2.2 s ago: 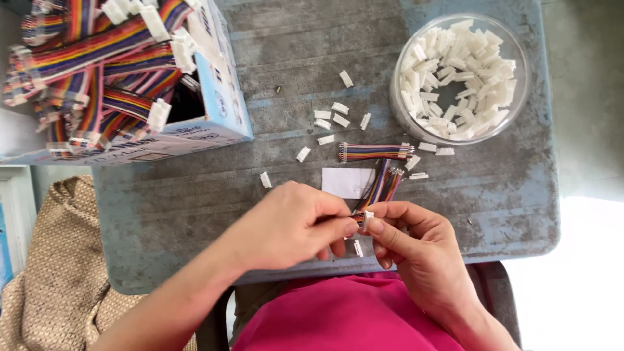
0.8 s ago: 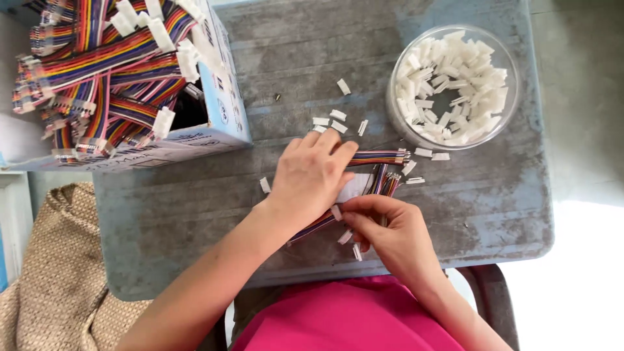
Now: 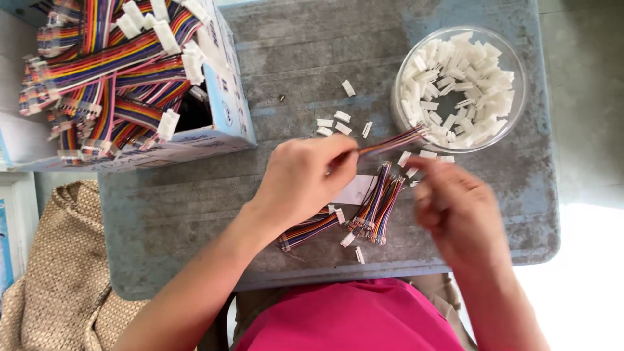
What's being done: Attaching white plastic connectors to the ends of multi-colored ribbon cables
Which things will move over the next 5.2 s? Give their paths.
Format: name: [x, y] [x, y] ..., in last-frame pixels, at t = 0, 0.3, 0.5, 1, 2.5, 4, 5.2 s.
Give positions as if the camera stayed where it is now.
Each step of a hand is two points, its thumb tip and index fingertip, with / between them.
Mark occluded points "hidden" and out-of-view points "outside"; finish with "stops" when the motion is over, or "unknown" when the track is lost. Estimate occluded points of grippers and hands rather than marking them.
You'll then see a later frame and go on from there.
rainbow ribbon cable: [382, 146] [384, 162] [357, 172] [352, 194] [364, 211] [360, 239] [356, 244]
left hand: [356, 156]/[353, 157] [367, 184]/[386, 178] [377, 202]/[390, 192] [360, 183]/[377, 180] [361, 217]/[373, 226] [361, 245]/[356, 257] [356, 248]/[353, 258]
right hand: [432, 162]/[410, 157] [371, 199]/[364, 215] [365, 213]/[378, 247] [358, 229]/[363, 255] [387, 203]/[376, 188] [383, 240]/[373, 225] [375, 247]/[369, 235]

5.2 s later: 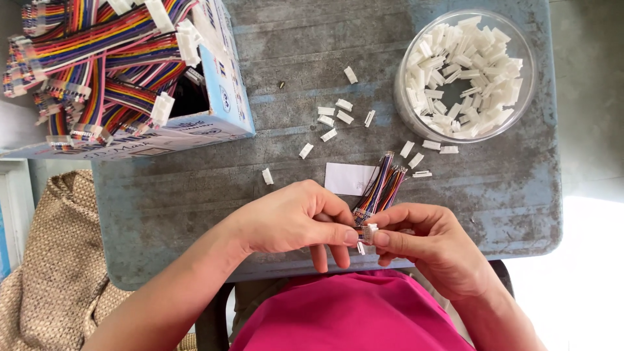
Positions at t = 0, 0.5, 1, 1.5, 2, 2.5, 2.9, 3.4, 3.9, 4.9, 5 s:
rainbow ribbon cable: [359, 236] [359, 223] [356, 229] [353, 223] [340, 202] [327, 181] stops
rainbow ribbon cable: hidden hidden hidden hidden [374, 194] [380, 185] [374, 187] [367, 189] [368, 203] [373, 201] [379, 219]
white plastic connector: [371, 232] [368, 224] [368, 226] [362, 221] hidden hidden hidden hidden hidden [359, 190] [359, 190]
left hand: [358, 241]/[354, 250] [360, 232]/[354, 243] [350, 234]/[343, 250] [346, 223]/[320, 232] [349, 211]/[341, 189] [389, 229]/[385, 229] [388, 213]/[399, 198] [387, 189]/[400, 194] [378, 177]/[394, 177] [371, 211]/[382, 220] [376, 225]/[377, 241]
right hand: [376, 240]/[370, 227] [368, 231]/[364, 224] [369, 232]/[366, 224] [358, 228]/[355, 220] [432, 173]/[419, 178] [387, 216]/[370, 218] [390, 221]/[375, 221] [383, 225]/[378, 236] [371, 237]/[372, 247] [395, 211]/[383, 178] [391, 217]/[384, 190]

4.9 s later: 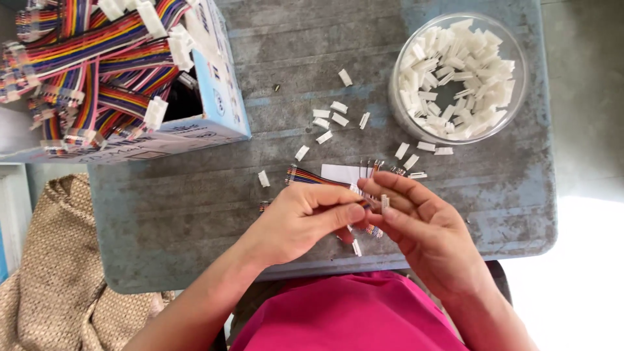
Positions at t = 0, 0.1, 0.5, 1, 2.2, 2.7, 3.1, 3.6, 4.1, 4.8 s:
rainbow ribbon cable: [367, 202] [371, 220] [365, 239] [365, 236] [358, 235] [364, 226] [362, 227] [366, 226] [358, 221] [358, 214]
white plastic connector: [385, 203] [387, 207] [373, 227] [375, 232] [367, 234] [374, 218] [377, 221] [375, 219] [368, 220] [365, 215]
left hand: [364, 211]/[375, 221] [368, 225]/[370, 241] [364, 246]/[370, 254] [361, 243]/[359, 254] [354, 237]/[350, 250] [361, 220]/[353, 242] [351, 212]/[337, 234] [358, 210]/[334, 228] [356, 223]/[348, 240] [359, 219]/[330, 238]
right hand: [388, 212]/[377, 179] [384, 218]/[378, 191] [381, 235]/[367, 218] [383, 239]/[370, 224] [370, 239]/[364, 231] [377, 225]/[372, 216] [380, 228]/[377, 218] [377, 224]/[374, 218] [367, 227]/[365, 221] [367, 224]/[360, 213]

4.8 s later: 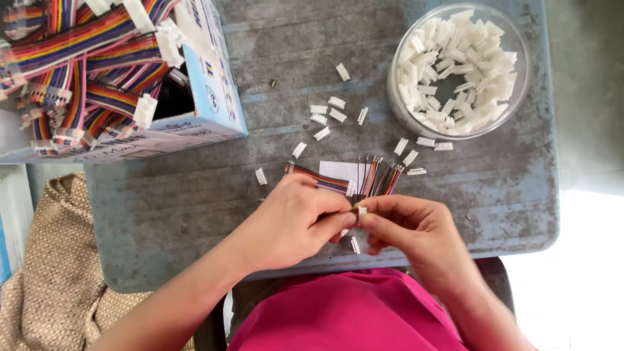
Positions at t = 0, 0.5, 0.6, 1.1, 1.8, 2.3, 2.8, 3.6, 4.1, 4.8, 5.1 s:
rainbow ribbon cable: [353, 213] [327, 180] stops
rainbow ribbon cable: [390, 180] [390, 180] [383, 196] [390, 196] [362, 186] [355, 209] [346, 261] [367, 203] [370, 236] [365, 226] [363, 229]
white plastic connector: [362, 213] [337, 180] stops
white plastic connector: [416, 172] [425, 172] [438, 181] hidden hidden hidden hidden [378, 201] [378, 210] [379, 221] [378, 226]
left hand: [356, 216]/[327, 236] [358, 232]/[357, 210] [360, 234]/[370, 215] [374, 243]/[373, 190] [372, 208]/[387, 199] [363, 187]/[380, 185] [381, 235]/[398, 244] [365, 211]/[378, 216] [365, 243]/[367, 256] [364, 236]/[365, 248] [360, 238]/[356, 252]
right hand: [364, 221]/[358, 210] [423, 175]/[428, 178] [435, 190]/[446, 183] [380, 226]/[371, 244] [363, 221]/[375, 249] [359, 247]/[339, 242] [391, 217]/[364, 204] [386, 215]/[377, 176] [375, 236]/[372, 230] [388, 232]/[372, 213] [386, 234]/[372, 218]

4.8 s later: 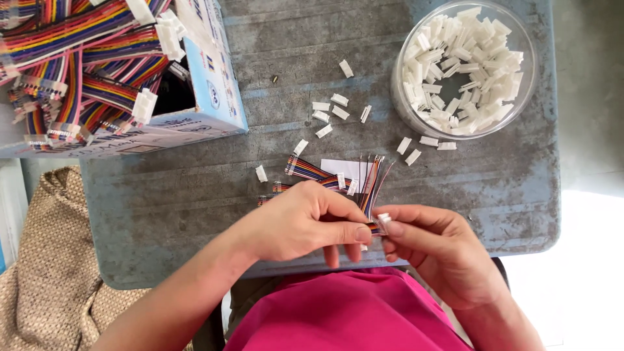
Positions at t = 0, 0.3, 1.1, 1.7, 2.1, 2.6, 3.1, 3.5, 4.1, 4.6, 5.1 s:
rainbow ribbon cable: [371, 228] [371, 233] [371, 233] [364, 234] [368, 237] [374, 230] [374, 224] [371, 231] [359, 224] [338, 202] [308, 174]
white plastic connector: [384, 222] [383, 227] [383, 230] [382, 228] [383, 234] [387, 230] [383, 222] [375, 229] [368, 222] [346, 202] [339, 162]
left hand: [370, 238]/[370, 250] [366, 240]/[361, 253] [367, 239]/[356, 253] [366, 240]/[354, 254] [368, 244]/[357, 256] [371, 238]/[358, 251] [370, 230]/[362, 245] [363, 237]/[344, 249] [351, 226]/[324, 237] [336, 209]/[320, 219] [370, 219]/[357, 219]
right hand: [392, 233]/[376, 214] [390, 235]/[376, 219] [394, 240]/[377, 219] [386, 240]/[376, 222] [390, 244]/[378, 225] [395, 240]/[383, 220] [384, 231]/[381, 220] [373, 238]/[368, 228] [366, 230]/[362, 222] [404, 189]/[400, 180] [416, 170]/[422, 161]

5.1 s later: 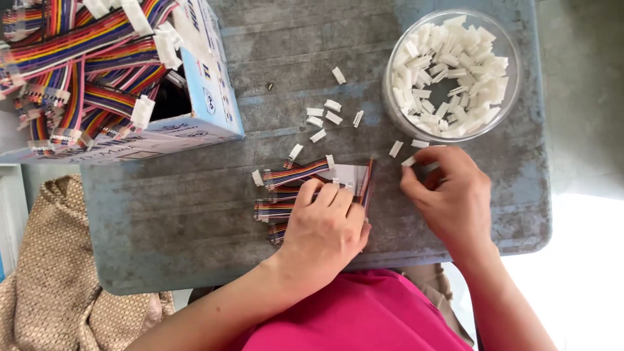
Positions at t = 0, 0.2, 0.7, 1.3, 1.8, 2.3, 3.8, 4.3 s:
rainbow ribbon cable: [366, 185] [371, 182] [358, 174] [361, 182] [358, 194] [340, 218] [323, 177] [365, 239]
white plastic connector: [409, 162] [419, 181] hidden hidden hidden hidden hidden hidden
left hand: [365, 219]/[351, 219] [347, 198]/[341, 203] [358, 213]/[357, 214] [364, 212]/[386, 200] [376, 217]/[388, 204] [356, 193]/[374, 193] [324, 188]/[335, 192] [363, 244]/[364, 259]
right hand: [409, 171]/[415, 162] [421, 194]/[429, 179] [370, 213]/[360, 214] [363, 219]/[362, 237] [367, 229]/[363, 241] [378, 225]/[364, 214] [337, 237]/[349, 225] [373, 229]/[355, 213]

